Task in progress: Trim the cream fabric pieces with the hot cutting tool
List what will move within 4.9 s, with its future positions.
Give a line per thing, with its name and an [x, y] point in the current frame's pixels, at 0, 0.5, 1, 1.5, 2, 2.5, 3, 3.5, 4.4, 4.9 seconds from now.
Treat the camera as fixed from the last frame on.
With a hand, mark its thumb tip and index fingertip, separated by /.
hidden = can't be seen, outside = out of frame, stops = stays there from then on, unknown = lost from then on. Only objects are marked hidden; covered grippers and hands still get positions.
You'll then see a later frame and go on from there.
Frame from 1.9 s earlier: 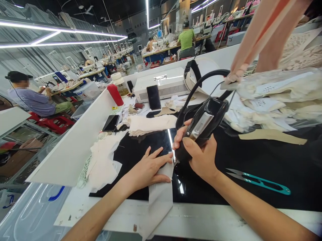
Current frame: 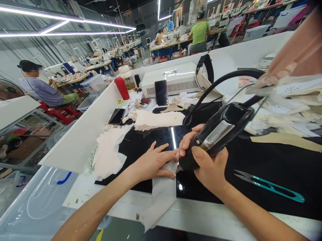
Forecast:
black hot cutting tool: [218, 133] [224, 131] [215, 135] [230, 122] [226, 135] [226, 151] [199, 117] [191, 112] [195, 116] [204, 117]
cream fabric piece: [164, 189] [165, 188] [165, 189] [166, 168] [169, 172] [171, 173] [169, 175] [168, 174] [166, 173] [168, 175]
left hand: [174, 179]/[180, 161] [172, 177]/[175, 159] [168, 168]/[171, 168] [157, 174]/[167, 179] [161, 161]/[171, 160] [164, 162]/[170, 160] [165, 162]/[171, 161] [164, 161]/[170, 162] [165, 163]/[167, 164] [171, 167]/[173, 166]
right hand: [189, 145]/[194, 132] [194, 143]/[198, 130] [185, 146]/[192, 133] [195, 139]/[207, 122] [191, 151]/[198, 134] [204, 159]/[211, 138] [178, 126]/[189, 115] [169, 124]/[179, 114] [171, 127]/[181, 119] [178, 128]/[188, 119]

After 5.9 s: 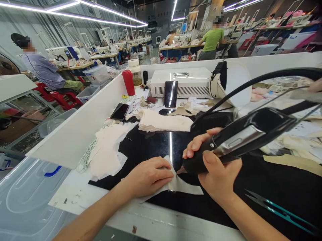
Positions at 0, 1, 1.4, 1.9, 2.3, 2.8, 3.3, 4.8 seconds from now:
black hot cutting tool: [239, 140] [277, 168] [273, 154] [259, 154] [247, 149] [238, 144] [229, 140] [287, 154]
cream fabric piece: [170, 185] [165, 167] [163, 168] [163, 167] [162, 166] [161, 167] [160, 167] [160, 121]
left hand: [172, 178]/[174, 180] [177, 184]/[179, 187] [174, 187]/[179, 189] [173, 186]/[180, 190] [175, 187]/[180, 190] [175, 187]/[180, 190] [175, 187]/[180, 190] [145, 110]/[148, 107]
right hand: [199, 148]/[208, 135] [243, 175]/[247, 154] [234, 165]/[238, 147] [218, 160]/[226, 147] [208, 158]/[217, 143] [202, 153]/[210, 139] [198, 150]/[206, 137] [180, 119]/[180, 119]

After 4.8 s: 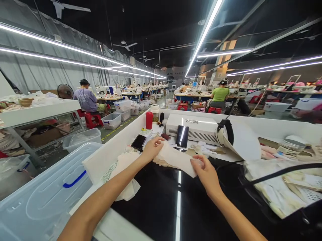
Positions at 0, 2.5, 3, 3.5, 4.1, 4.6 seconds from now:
black hot cutting tool: [304, 224] [304, 224] [304, 224] [304, 224] [304, 224] [289, 212]
cream fabric piece: hidden [167, 212] [166, 210] [176, 200] [174, 205] [167, 202]
left hand: [162, 145]/[164, 143] [180, 197]/[168, 200] [172, 188]/[167, 196] [184, 234]/[177, 218] [178, 228]/[174, 222] outside

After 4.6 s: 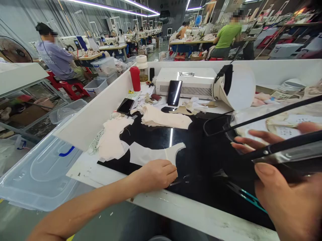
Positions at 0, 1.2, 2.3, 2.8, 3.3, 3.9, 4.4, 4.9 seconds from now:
black hot cutting tool: [284, 155] [245, 165] [249, 167] [248, 166] [248, 165] [246, 163] [244, 162] [262, 165]
cream fabric piece: [155, 155] [154, 155] [153, 155] [153, 155] [153, 156] [152, 155] [152, 155] [155, 164]
left hand: [174, 176]/[172, 179] [179, 174]/[178, 174] [174, 170]/[177, 176] [173, 171]/[177, 176] [173, 171]/[177, 176] [173, 173]/[177, 177] [173, 172]/[177, 175] [167, 187]/[174, 193]
right hand: [240, 152]/[288, 126] [200, 160]/[220, 145] [200, 161]/[219, 148] [199, 161]/[220, 148] [200, 159]/[222, 146] [198, 156]/[218, 145] [197, 155]/[216, 145] [216, 154]/[236, 143]

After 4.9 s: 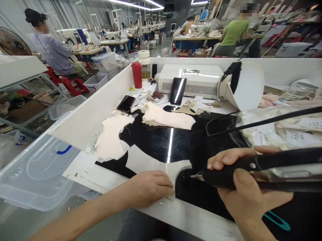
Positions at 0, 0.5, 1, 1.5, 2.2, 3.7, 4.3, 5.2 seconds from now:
black hot cutting tool: [272, 171] [272, 149] [257, 146] [259, 144] [258, 144] [265, 148] [266, 147] [271, 151]
cream fabric piece: [155, 165] [147, 167] [148, 167] [147, 166] stops
left hand: [168, 190]/[175, 196] [183, 172]/[185, 178] [182, 166]/[182, 177] [185, 165]/[183, 172] [182, 162]/[181, 172] [181, 162]/[180, 168] [181, 163]/[181, 169] [185, 163]/[182, 170]
right hand: [227, 161]/[249, 149] [221, 147]/[242, 139] [210, 146]/[236, 141] [214, 143]/[235, 140] [213, 143]/[233, 141] [217, 144]/[239, 144] [222, 144]/[240, 137] [224, 148]/[242, 141]

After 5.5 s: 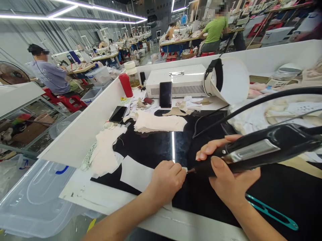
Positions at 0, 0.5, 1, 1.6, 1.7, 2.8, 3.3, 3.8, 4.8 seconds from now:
black hot cutting tool: [252, 150] [253, 149] [249, 145] [254, 148] [255, 148] [254, 162] [252, 160] [233, 145] [241, 154]
left hand: [183, 169]/[180, 179] [184, 169]/[181, 179] [183, 168]/[182, 178] [184, 170]/[181, 178] [184, 170]/[182, 178] [175, 178]/[180, 185] [186, 184]/[179, 182] [189, 186]/[182, 177] [187, 184]/[181, 178]
right hand: [208, 153]/[224, 141] [209, 152]/[226, 140] [207, 146]/[226, 136] [209, 150]/[225, 140] [208, 150]/[224, 140] [211, 159]/[234, 146] [209, 155]/[233, 143] [194, 147]/[213, 137] [202, 155]/[220, 142]

